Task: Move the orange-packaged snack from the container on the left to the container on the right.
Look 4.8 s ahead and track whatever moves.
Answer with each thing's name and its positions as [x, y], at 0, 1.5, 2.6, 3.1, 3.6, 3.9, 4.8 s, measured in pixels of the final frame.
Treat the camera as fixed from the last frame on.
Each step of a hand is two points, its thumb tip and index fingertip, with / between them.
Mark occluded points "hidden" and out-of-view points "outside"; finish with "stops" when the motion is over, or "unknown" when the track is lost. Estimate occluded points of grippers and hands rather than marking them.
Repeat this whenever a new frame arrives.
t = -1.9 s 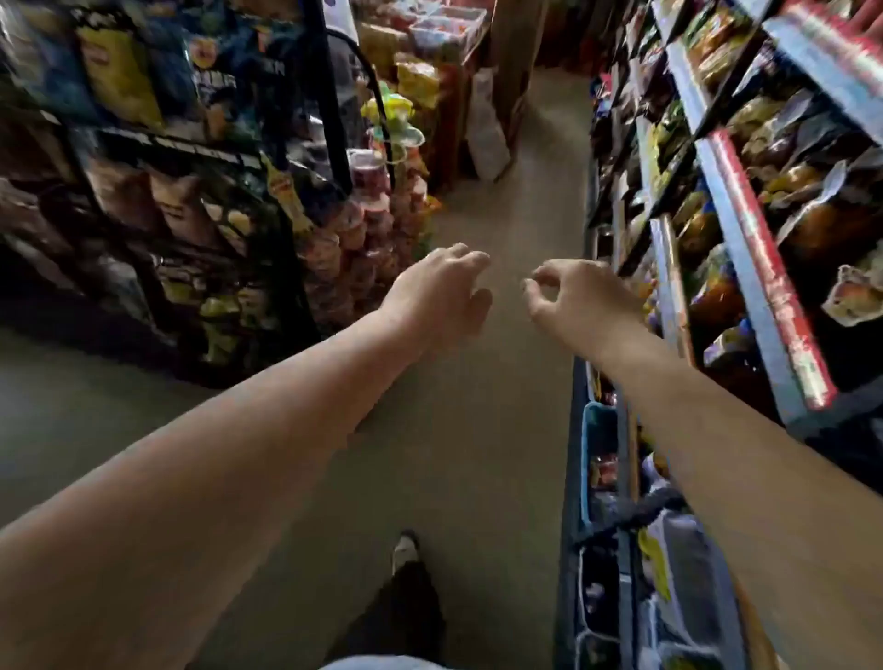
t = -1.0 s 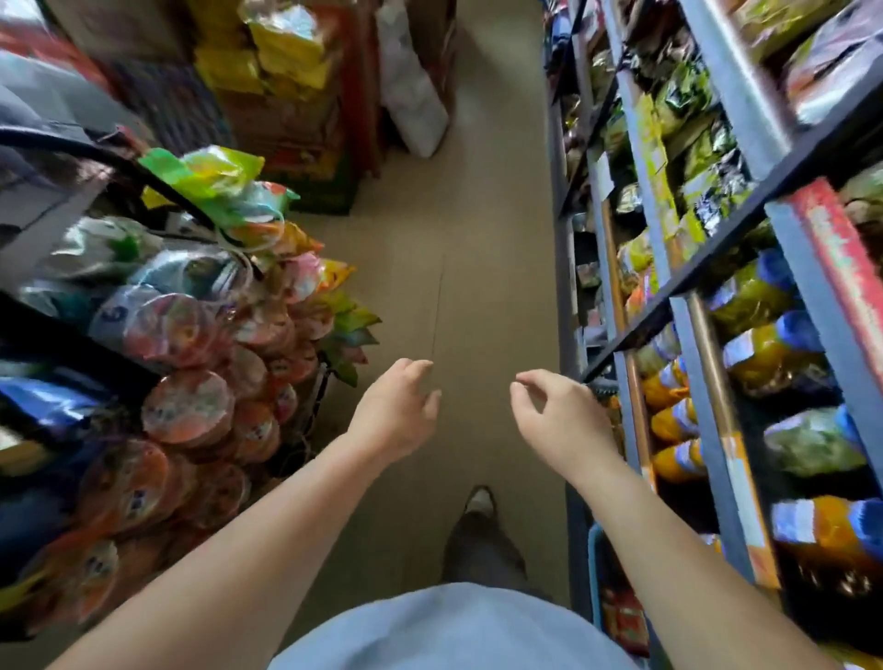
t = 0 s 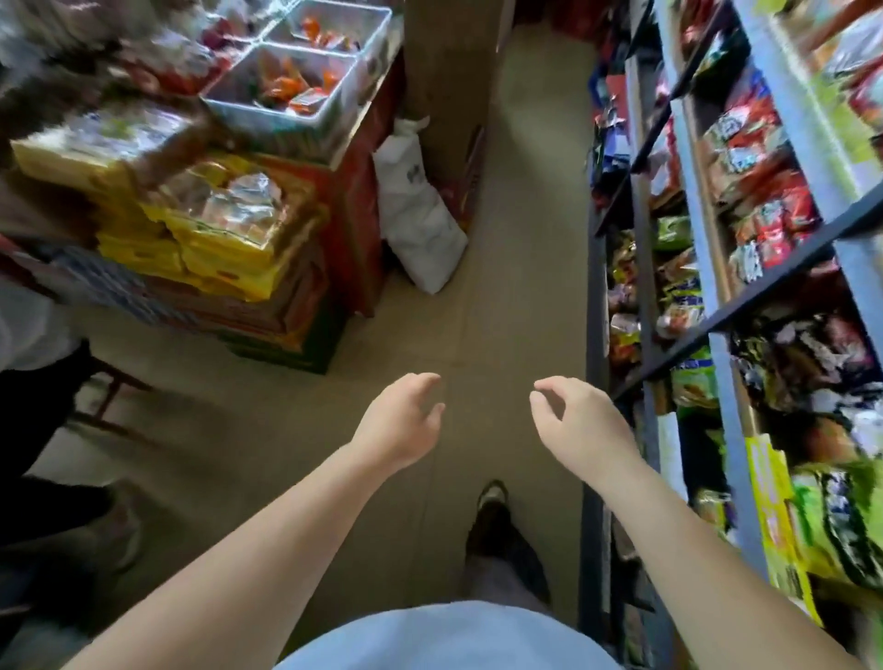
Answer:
orange snack packet: hidden hidden [274, 104] [274, 104] [270, 94] [274, 110] [295, 105]
orange snack packet: hidden hidden [314, 182] [314, 182] [342, 172] [321, 159] [291, 150]
left hand: [439, 402]/[435, 376] [372, 39]/[365, 41] [301, 73]/[289, 83] [269, 93]/[251, 95] [264, 71]/[244, 75] [274, 82]/[264, 91] [294, 78]/[287, 80]
right hand: [539, 393]/[535, 382] [392, 15]/[386, 21] [303, 42]/[295, 49] [279, 69]/[271, 75] [308, 74]/[278, 76] [278, 52]/[270, 50] [280, 71]/[265, 70]

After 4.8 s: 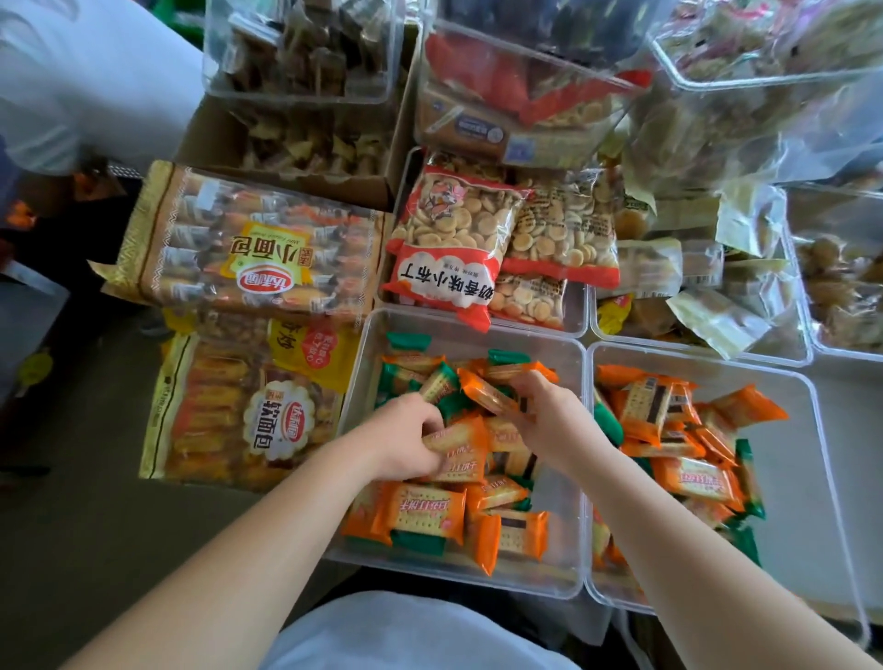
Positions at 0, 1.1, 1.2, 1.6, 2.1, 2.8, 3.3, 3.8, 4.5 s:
orange snack packet: [458, 448] [574, 448] [619, 468] [681, 509] stops
orange snack packet: [497, 401] [657, 483] [695, 505] [734, 521] [723, 528] stops
orange snack packet: [367, 511] [367, 511] [367, 511] [367, 511] [377, 483] [392, 443] [401, 480] [422, 512] [404, 463]
orange snack packet: [425, 512] [425, 512] [425, 512] [425, 512] [445, 507] [516, 461] [498, 461] [520, 469] [465, 479]
left hand: [453, 465]/[446, 451] [605, 459]/[591, 444] [660, 488]/[641, 466] [604, 498]/[604, 473] [424, 490]/[432, 464] [410, 462]/[386, 456] [407, 493]/[380, 480] [424, 525]/[407, 504] [406, 480]/[364, 424]
right hand: [508, 411]/[513, 377] [691, 481]/[697, 505] [739, 505]/[740, 535] [792, 523]/[774, 518] [509, 512]/[501, 492] [519, 483]/[533, 451] [503, 475]/[509, 452] [510, 470]/[527, 447] [476, 480]/[465, 404]

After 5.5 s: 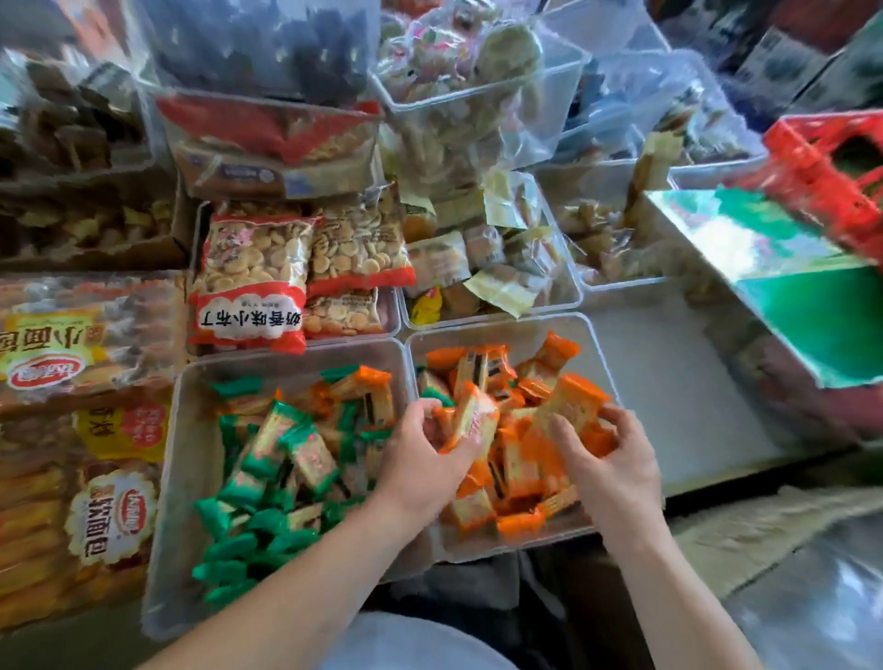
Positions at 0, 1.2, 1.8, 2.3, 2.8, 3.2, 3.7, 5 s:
orange snack packet: [570, 407] [532, 455] [532, 455] [532, 455] [532, 455] [532, 455] [532, 455] hidden
green snack packet: [433, 388] [463, 441] [449, 418] [346, 521] [378, 511] [341, 511] hidden hidden
orange snack packet: [381, 536] [381, 536] [381, 536] [381, 536] [381, 536] [381, 536] [357, 534] [502, 414]
left hand: [479, 432]/[447, 404] [345, 413]/[329, 395] [372, 480]/[371, 448] [296, 493]/[296, 474] [378, 537]/[382, 487] [273, 451]/[265, 465] [280, 518]/[287, 500] [469, 445]/[460, 429]
right hand: [556, 414]/[586, 403] [449, 443]/[449, 435] [465, 407]/[455, 394] [390, 457]/[383, 444] [409, 479]/[402, 468] [357, 509]/[351, 489] [371, 506]/[363, 494] [586, 422]/[593, 421]

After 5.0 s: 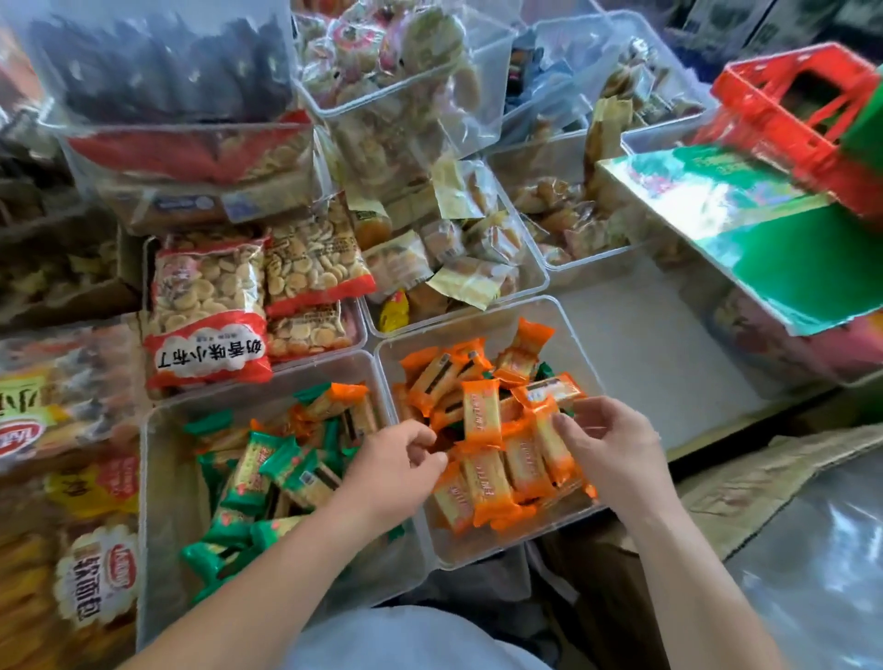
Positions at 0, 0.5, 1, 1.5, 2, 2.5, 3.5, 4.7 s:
orange snack packet: [335, 401] [335, 401] [321, 405] [363, 390] [336, 409] [374, 446] hidden hidden
orange snack packet: hidden hidden hidden hidden hidden [277, 426] [277, 426] [321, 404]
green snack packet: hidden hidden hidden hidden hidden [279, 397] [293, 407] [367, 392]
left hand: [444, 447]/[435, 432] [304, 457]/[303, 443] [238, 525]/[235, 491] [239, 452]/[253, 403] [244, 418]/[247, 406] [333, 421]/[334, 417] [235, 482]/[235, 448] [325, 389]/[312, 390]
right hand: [556, 407]/[564, 404] [349, 411]/[340, 381] [324, 402]/[322, 392] [336, 392]/[340, 380] [329, 398]/[336, 385] [342, 436]/[366, 407] [303, 424]/[306, 387] [387, 393]/[391, 376]

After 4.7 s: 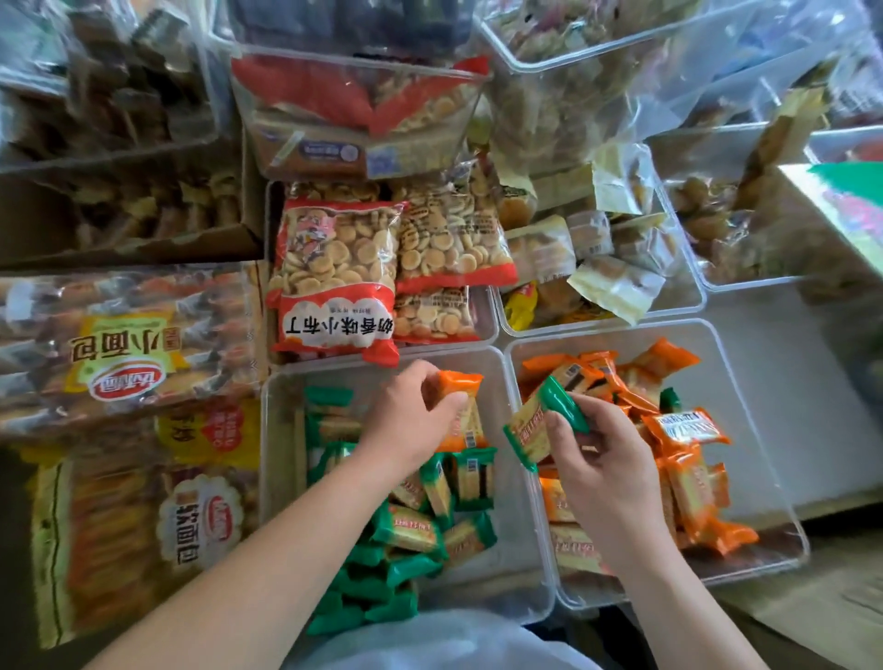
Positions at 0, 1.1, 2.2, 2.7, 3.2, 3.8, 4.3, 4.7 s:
orange snack packet: [457, 407] [610, 428] hidden hidden hidden hidden hidden hidden
green snack packet: [544, 421] [745, 444] hidden hidden hidden hidden hidden hidden
orange snack packet: hidden hidden [683, 534] [711, 472] [816, 509] [817, 512] [782, 513] hidden
bunch of green snack packets: hidden hidden hidden [712, 530] [710, 516] [676, 502] [678, 500] [635, 476]
left hand: [460, 390]/[444, 388] [610, 396]/[549, 365] [640, 491]/[644, 457] [618, 478]/[617, 449] [699, 519]/[704, 499] [677, 527]/[687, 496] [684, 526]/[704, 479] [671, 510]/[644, 457]
right hand: [551, 420]/[554, 399] [755, 437]/[757, 440] [696, 549]/[691, 509] [724, 462]/[730, 454] [798, 497]/[818, 478] [838, 515]/[837, 495] [787, 513]/[792, 495] [692, 543]/[682, 464]

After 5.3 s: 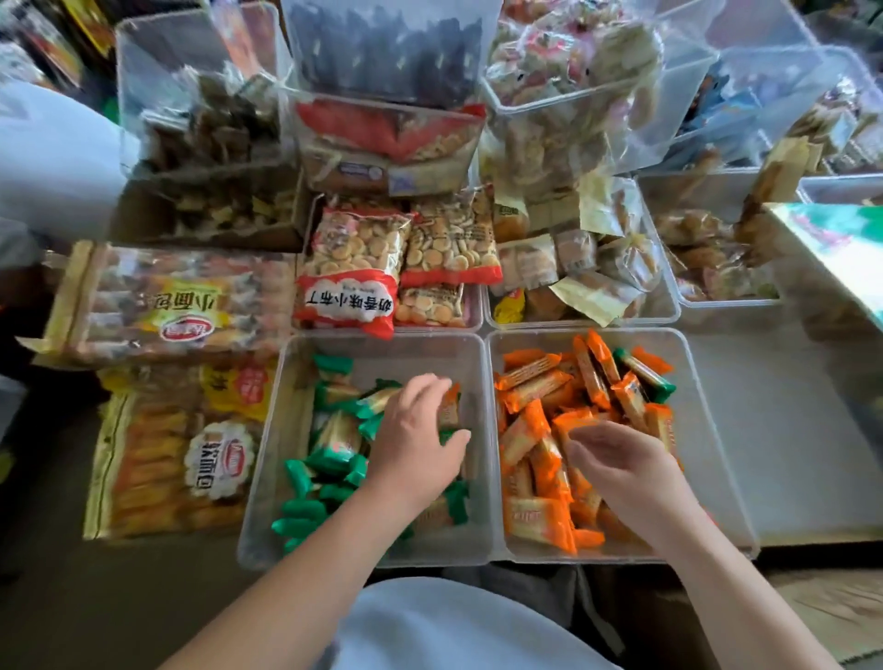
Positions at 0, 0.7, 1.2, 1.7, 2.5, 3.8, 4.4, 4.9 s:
bunch of green snack packets: [478, 417] [392, 397] [392, 397] [392, 397] [392, 397] [392, 397] hidden hidden
bunch of green snack packets: hidden hidden hidden hidden hidden [624, 425] [412, 388] [389, 424]
left hand: [468, 425]/[447, 378] [599, 452]/[607, 424] [621, 451]/[649, 437] [591, 463]/[593, 440] [575, 463]/[583, 456] [608, 445]/[598, 403] [413, 394]/[391, 362] [503, 414]/[508, 397]
right hand: [567, 445]/[565, 440] [629, 467]/[658, 429] [628, 495]/[603, 450] [643, 467]/[653, 443] [616, 464]/[639, 443] [612, 444]/[645, 407] [437, 420]/[445, 384] [599, 432]/[586, 422]

